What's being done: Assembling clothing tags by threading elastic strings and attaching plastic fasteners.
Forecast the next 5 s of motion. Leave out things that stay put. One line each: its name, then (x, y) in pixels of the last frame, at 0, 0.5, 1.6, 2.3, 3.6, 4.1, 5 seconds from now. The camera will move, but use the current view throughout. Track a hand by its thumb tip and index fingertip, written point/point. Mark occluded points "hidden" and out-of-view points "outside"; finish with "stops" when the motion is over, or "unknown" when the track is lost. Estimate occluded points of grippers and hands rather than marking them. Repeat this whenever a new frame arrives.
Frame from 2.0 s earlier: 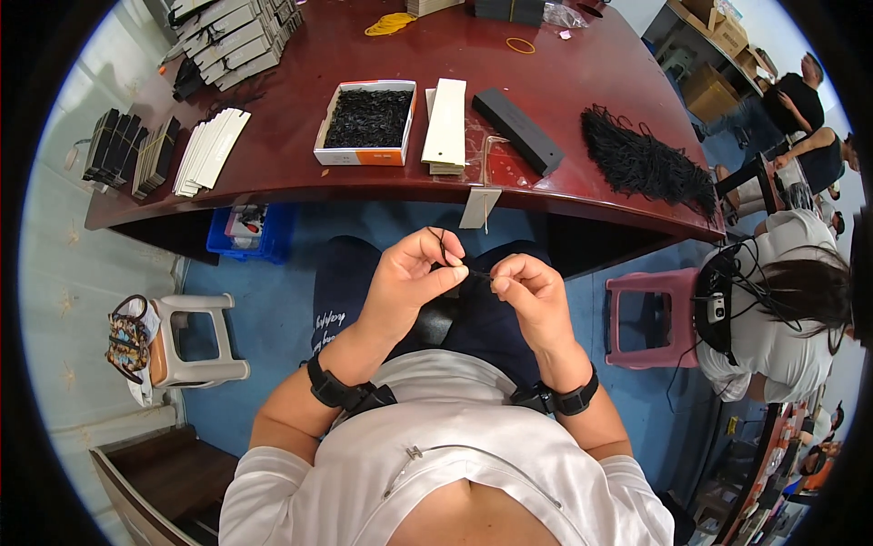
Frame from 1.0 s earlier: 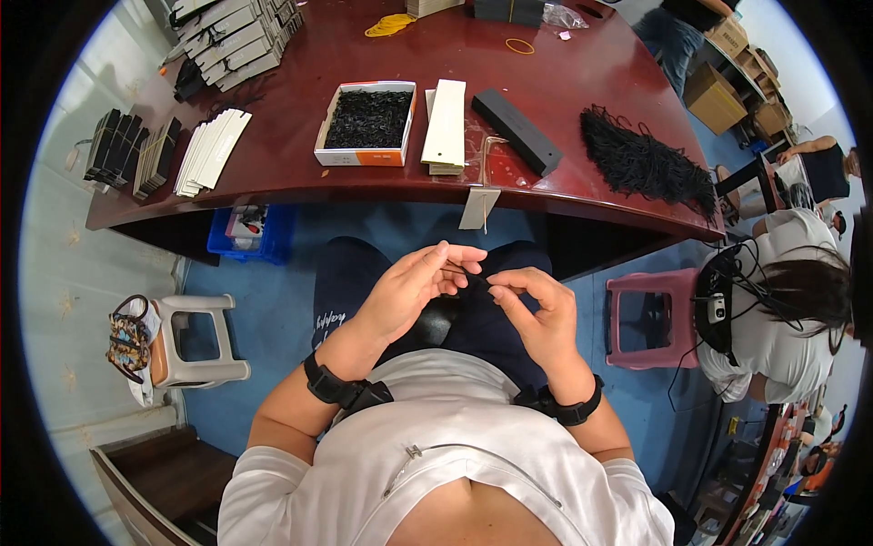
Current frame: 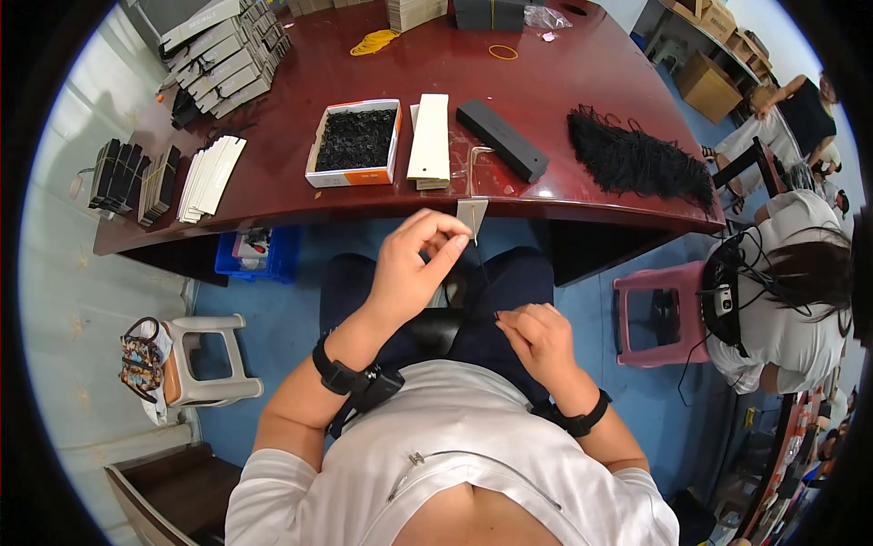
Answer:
black elastic string: (486, 277) (488, 282) (472, 288) (493, 294) (532, 261) (337, 102) hidden
white tag with dark backing: (472, 216) (486, 233) (476, 295) (492, 345) (489, 313) (287, 131) (219, 165)
left hand: (461, 242)/(463, 231) (466, 223)/(473, 204) (454, 234)/(454, 256) (482, 294)/(502, 280) (476, 318)/(483, 304) (276, 124)/(297, 108) (222, 171)/(213, 155)
right hand: (503, 325)/(504, 318) (501, 352)/(504, 344) (493, 347)/(488, 332) (512, 312)/(506, 300) (515, 287)/(510, 265) (505, 315)/(497, 302) (527, 169)/(547, 149)

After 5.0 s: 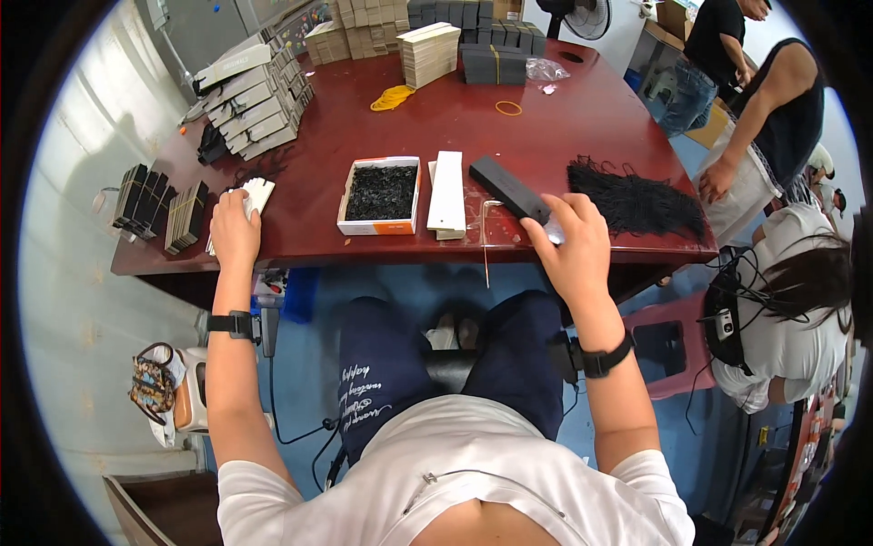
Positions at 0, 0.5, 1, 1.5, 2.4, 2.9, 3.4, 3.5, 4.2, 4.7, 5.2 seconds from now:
black paper tag: (510, 188) (511, 186) (557, 273) (488, 306) hidden hidden hidden hidden hidden hidden hidden
white paper tag: (447, 190) (447, 190) (449, 189) (411, 217) (482, 268) (488, 259) (482, 265) stops
black elastic string: hidden hidden hidden hidden hidden (593, 217) (496, 304) (483, 296) (470, 302) (476, 319) (480, 308)
left hand: (254, 212)/(245, 195) (436, 233)/(453, 204) (435, 234)/(458, 212) (377, 211)/(383, 192) (477, 271)/(494, 257) (500, 272)/(514, 243) (464, 307)/(452, 321) (386, 285)/(398, 318) (352, 283)/(349, 245) (459, 316)/(470, 309) (469, 310)/(483, 308)
right hand: (533, 220)/(551, 202) (532, 211)/(548, 194) (584, 305)/(593, 296) (497, 293)/(500, 291) (619, 199)/(615, 187) (593, 205)/(594, 199) (532, 309)/(535, 298) (554, 303)/(556, 294) (613, 289)/(606, 306) (498, 316)/(492, 304) (485, 315)/(481, 289)

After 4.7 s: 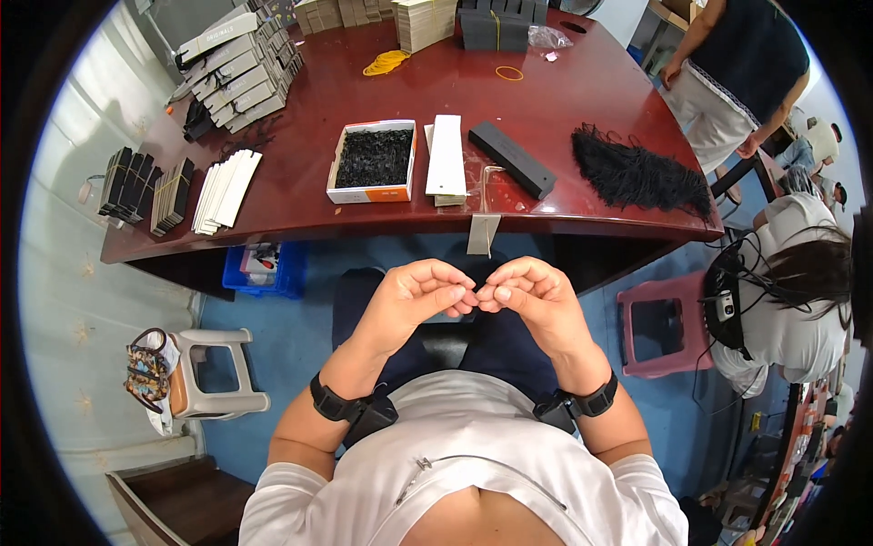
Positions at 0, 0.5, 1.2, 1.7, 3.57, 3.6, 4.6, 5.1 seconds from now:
black elastic string: (476, 292) (481, 281) (483, 289) (486, 289) (490, 312) (489, 311) (499, 299) (494, 283)
small black plastic fastener: hidden hidden hidden hidden hidden hidden (382, 139) (491, 288)
left hand: (459, 289)/(470, 281) (469, 282)/(483, 281) (475, 292)/(481, 296) (482, 299)/(480, 292) (382, 161)/(379, 155) (380, 159)/(377, 153) (384, 147)/(380, 138) (489, 294)/(475, 287)
right hand: (501, 290)/(494, 277) (487, 289)/(482, 260) (483, 298)/(476, 275) (495, 293)/(492, 286) (496, 315)/(495, 315) (496, 316)/(495, 315) (501, 303)/(500, 303) (501, 286)/(501, 283)

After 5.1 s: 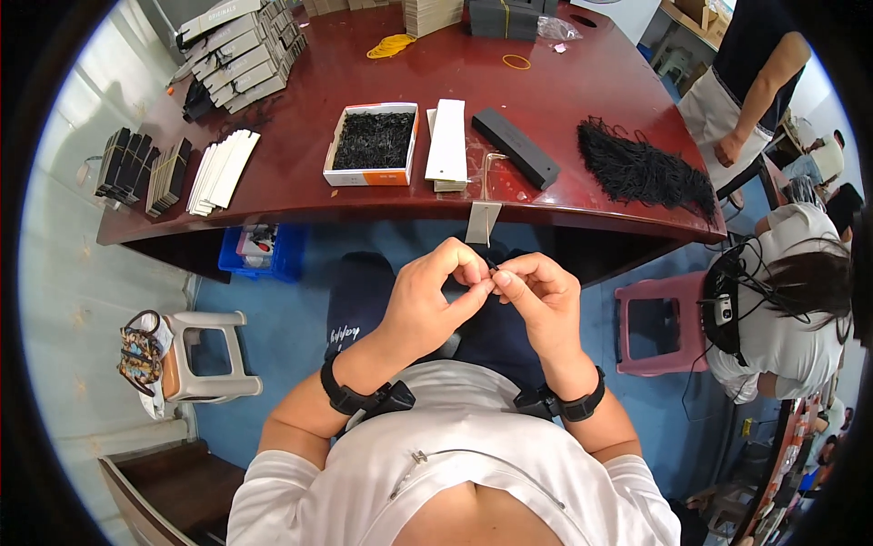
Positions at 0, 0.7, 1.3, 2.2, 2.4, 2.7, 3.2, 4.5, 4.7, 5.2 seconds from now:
black elastic string: (492, 273) (501, 263) (489, 278) (489, 278) (490, 278) (491, 276) (492, 282) (488, 291) (477, 292) (480, 287)
left hand: (486, 284)/(473, 277) (479, 279)/(473, 276) (478, 278)/(473, 276) (480, 282)/(472, 280) (480, 286)/(473, 282) (479, 285)/(473, 283) (482, 285)/(476, 283) (482, 295)/(493, 282) (471, 290)/(476, 286) (468, 293)/(472, 283)
right hand: (500, 277)/(499, 274) (505, 277)/(505, 276) (492, 286)/(495, 285) (491, 286)/(497, 288) (493, 285)/(496, 284) (493, 287)/(495, 284) (494, 287)/(499, 289) (494, 294)/(489, 291) stops

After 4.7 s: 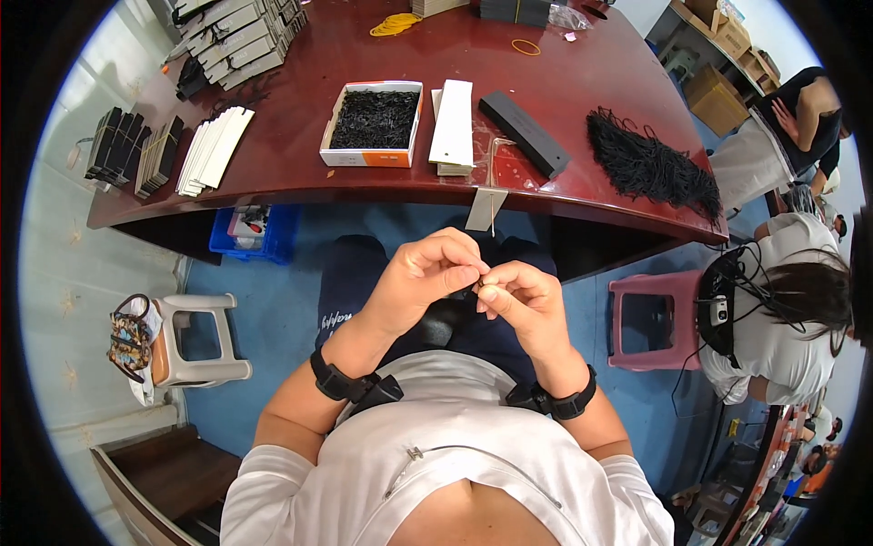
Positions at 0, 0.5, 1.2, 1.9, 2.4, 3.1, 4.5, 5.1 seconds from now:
black elastic string: (479, 283) (482, 277) (478, 280) (476, 275) (475, 289) (472, 284) (457, 260) (462, 273)
left hand: (473, 280)/(479, 277) (469, 283)/(474, 273) (467, 272)/(467, 268) (467, 282)/(476, 276) (459, 281)/(462, 276) (473, 301)/(476, 295) (469, 286)/(454, 283) (460, 279)/(440, 273)

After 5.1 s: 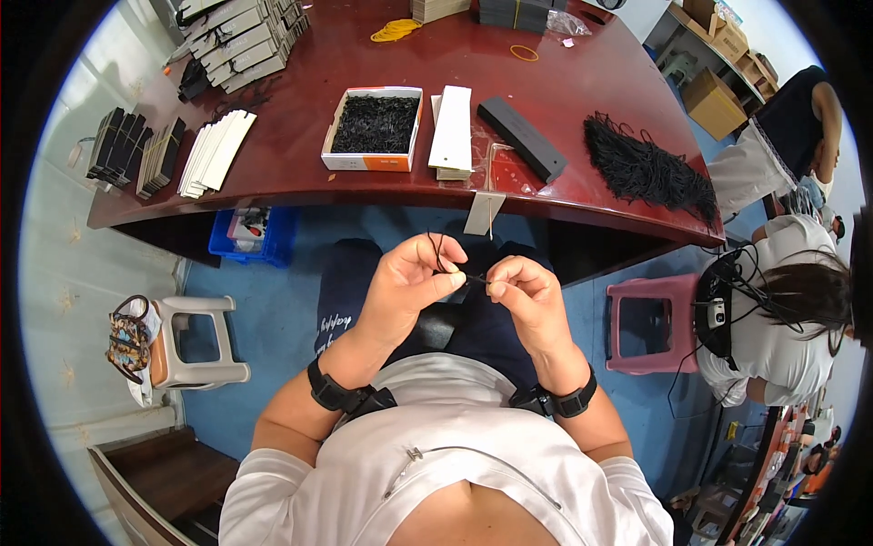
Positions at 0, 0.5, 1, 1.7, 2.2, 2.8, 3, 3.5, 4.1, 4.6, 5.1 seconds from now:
white paper tag: (483, 213) (483, 213) (483, 213) (488, 214) (505, 300) (491, 290) (501, 279) (502, 339) (480, 338) (493, 338) (524, 308)
black elastic string: (461, 274) (473, 273) (486, 274) (500, 274) (494, 261) (495, 261) (488, 236) (503, 279) (496, 300) (495, 264) (554, 260)
left hand: (458, 280)/(439, 275) (473, 300)/(475, 284) (445, 232)/(449, 246) (473, 210)/(487, 192) (490, 304)/(501, 297) (473, 216)/(479, 233) (461, 194)/(477, 206) (488, 286)/(512, 271) (481, 287)/(497, 292) (464, 234)/(471, 193) (514, 317)/(525, 310)
right hand: (491, 287)/(492, 282) (483, 293)/(474, 283) (508, 305)/(507, 295) (520, 330)/(520, 325) (508, 348)/(511, 339) (524, 326)/(519, 315) (518, 297)/(513, 285) (521, 299)/(519, 283) (479, 344)/(475, 321) (493, 321)/(488, 316) (539, 292)/(533, 278)

